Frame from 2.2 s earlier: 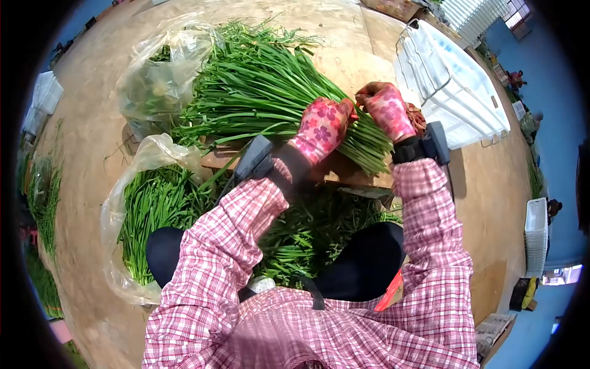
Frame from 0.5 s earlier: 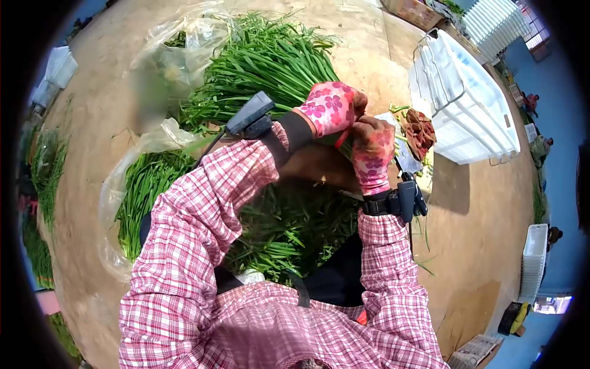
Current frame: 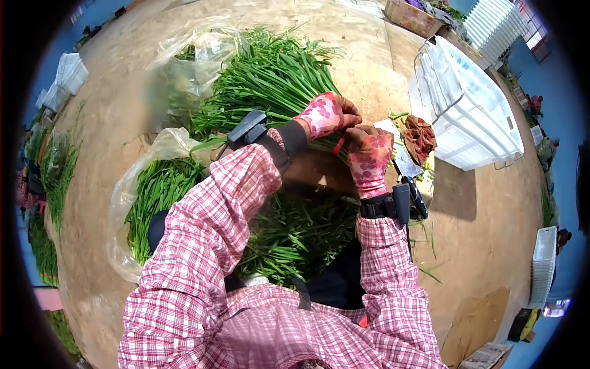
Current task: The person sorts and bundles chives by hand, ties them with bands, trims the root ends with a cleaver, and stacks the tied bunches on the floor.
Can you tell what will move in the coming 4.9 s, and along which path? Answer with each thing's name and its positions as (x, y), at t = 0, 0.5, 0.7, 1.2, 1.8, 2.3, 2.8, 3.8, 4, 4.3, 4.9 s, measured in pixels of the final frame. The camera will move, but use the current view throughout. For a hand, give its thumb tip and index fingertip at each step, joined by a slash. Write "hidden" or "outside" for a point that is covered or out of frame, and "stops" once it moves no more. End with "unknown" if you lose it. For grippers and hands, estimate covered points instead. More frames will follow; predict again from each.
bunch of green chives: (277, 92) (279, 97) (276, 98) (278, 99) (272, 99) (275, 98) (280, 98) (286, 93) (286, 93) (288, 96) (285, 100)
red tie band: (339, 145) (336, 149) (339, 144) (347, 130) (350, 124) (354, 123) hidden hidden hidden hidden hidden
left hand: (357, 120)/(355, 118) (343, 132)/(356, 116) (342, 138)/(334, 133) (346, 128)/(340, 127) (342, 133)/(344, 122) (350, 131)/(346, 127) (350, 131)/(346, 127) (358, 125)/(353, 125) (354, 128)/(349, 127) (351, 134)/(349, 134) (354, 127)/(348, 125)
right hand: (350, 137)/(349, 133) (354, 134)/(352, 129) (352, 137)/(351, 131) (357, 135)/(356, 131) (350, 130)/(349, 126) (370, 119)/(371, 114) (353, 120)/(354, 120) (358, 118)/(358, 120) (361, 124)/(361, 126) (351, 122)/(355, 123) (357, 119)/(360, 123)

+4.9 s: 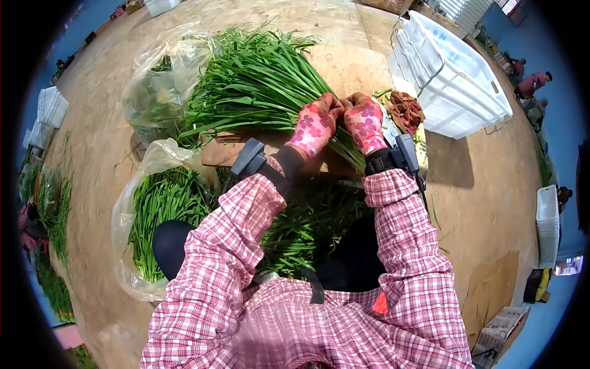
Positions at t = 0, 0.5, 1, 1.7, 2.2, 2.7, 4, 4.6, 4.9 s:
bunch of green chives: (269, 92) (272, 92) (270, 93) (270, 96) (258, 91) (263, 93) (265, 92) (268, 95) (281, 94)
left hand: (341, 108)/(336, 108) (338, 115)/(338, 108) (339, 113)/(337, 114) (331, 113)/(331, 116) (340, 107)/(341, 102) (335, 114)/(342, 87) (332, 118)/(339, 113) (333, 122)/(346, 107) (339, 141)/(369, 108)
right hand: (343, 101)/(347, 104) (343, 103)/(347, 105) (342, 103)/(349, 106) (341, 108)/(347, 110) (339, 119)/(339, 115) (347, 110)/(348, 106) (347, 108)/(337, 101) (366, 126)/(367, 119) (404, 163)/(406, 144)

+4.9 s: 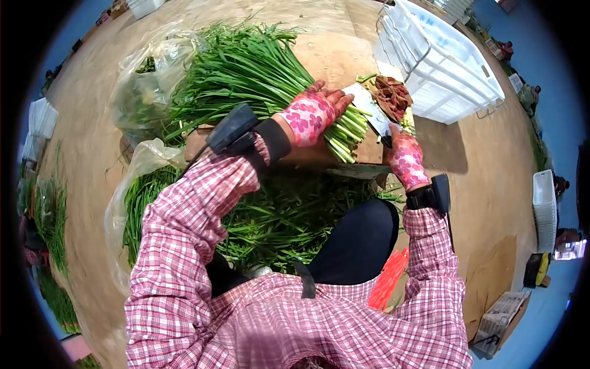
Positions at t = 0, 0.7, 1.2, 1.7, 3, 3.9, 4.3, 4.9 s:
bunch of green chives: (258, 83) (240, 83) (232, 91) (235, 94) (235, 88) (245, 78) (240, 79) (234, 86)
steel cleaver with black handle: (373, 113) (383, 104) (353, 106) (343, 94) (336, 85) (390, 112) (348, 104) (347, 87)
red tie band: hidden hidden hidden hidden hidden (279, 115) (284, 109) (269, 89)
left hand: (321, 127)/(350, 91) (320, 122)/(321, 83) (324, 124)/(316, 95) (319, 117)/(317, 102) (321, 123)/(315, 96) (316, 118)/(314, 81) (319, 117)/(313, 95) (299, 125)/(309, 83)
right hand: (392, 148)/(393, 128) (381, 135)/(383, 124) (351, 136)/(360, 140) (341, 134)/(345, 127) (333, 113)/(333, 111) (381, 144)/(384, 153) (349, 125)/(350, 125) (337, 105)/(336, 93)

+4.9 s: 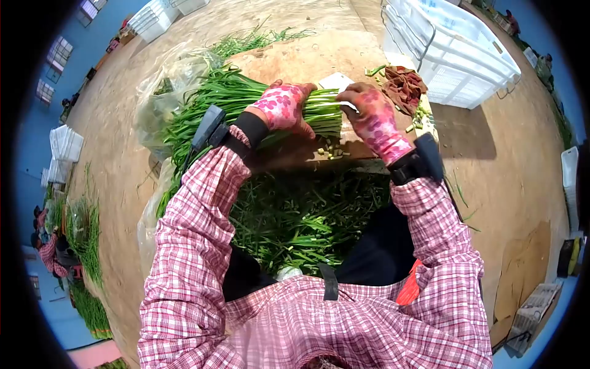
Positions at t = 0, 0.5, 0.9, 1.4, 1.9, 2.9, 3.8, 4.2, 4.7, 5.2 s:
bunch of green chives: (240, 103) (240, 105) (208, 90) (223, 118) (228, 127) (156, 177) (440, 106) (455, 130) (504, 164) (505, 187)
red tie band: (271, 104) (239, 86) (201, 67) (166, 75) (120, 150) hidden (534, 133) (542, 132) (560, 200) (574, 186)
left hand: (310, 133)/(315, 89) (306, 127)/(314, 89) (197, 50)/(180, 8) (144, 96)/(150, 76) (142, 199)/(130, 174) (311, 89)/(310, 72) (482, 109)/(480, 97) (492, 127)/(490, 119) (517, 191)/(513, 166) (491, 85)/(481, 53)
right hand: (344, 108)/(341, 96) (349, 108)/(349, 107) (286, 98)/(306, 49) (174, 88)/(179, 61) (204, 169)/(191, 153) (265, 120)/(266, 83) (473, 161)/(488, 128) (513, 204)/(522, 166) (526, 247)/(540, 234) (525, 225)/(530, 215)

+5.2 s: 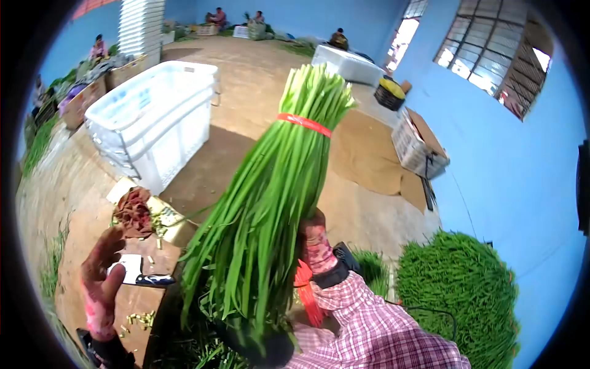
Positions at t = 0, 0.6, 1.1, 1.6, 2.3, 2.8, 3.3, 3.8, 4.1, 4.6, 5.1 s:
bunch of green chives: (272, 198) (360, 242) (494, 302) (471, 300) stops
steel cleaver with black handle: (132, 271) (132, 271) (132, 271) (132, 271) (132, 271) (132, 271) (132, 271) (134, 264) (125, 272) (139, 275) (140, 243)
red tie band: (305, 124) (403, 166) hidden hidden hidden hidden hidden hidden hidden hidden hidden
left hand: (124, 267)/(114, 231) (213, 327)/(204, 306) (173, 253)/(172, 237) (106, 295)/(108, 286) (161, 332)/(156, 319) (215, 340)/(205, 318) (147, 349)/(140, 338) outside/(133, 359) outside outside outside
right hand: (296, 218)/(293, 203) (431, 260)/(426, 253) (512, 312)/(519, 314) (503, 307)/(508, 301) (375, 309)/(386, 304) (375, 309)/(383, 304) (295, 281)/(292, 275) (163, 257)/(150, 254) (146, 274)/(137, 267) (158, 275)/(142, 275) (165, 253)/(151, 248)

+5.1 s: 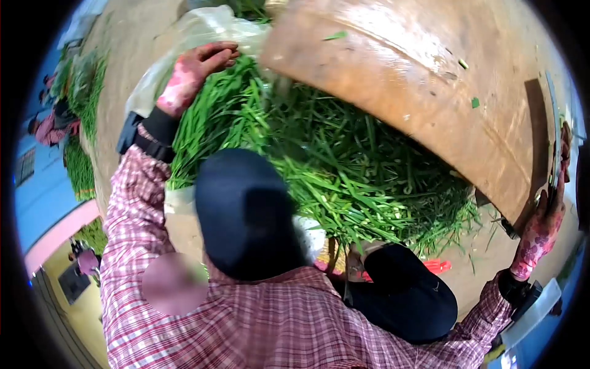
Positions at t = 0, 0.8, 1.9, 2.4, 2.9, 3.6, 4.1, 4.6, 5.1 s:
steel cleaver with black handle: (555, 134) (469, 172) hidden hidden hidden hidden hidden hidden hidden
left hand: (226, 53)/(233, 48) (288, 104)/(284, 79) (534, 316)/(536, 304) outside outside outside outside outside outside
right hand: (546, 196)/(559, 177) (417, 307)/(418, 301) outside outside outside outside outside outside outside

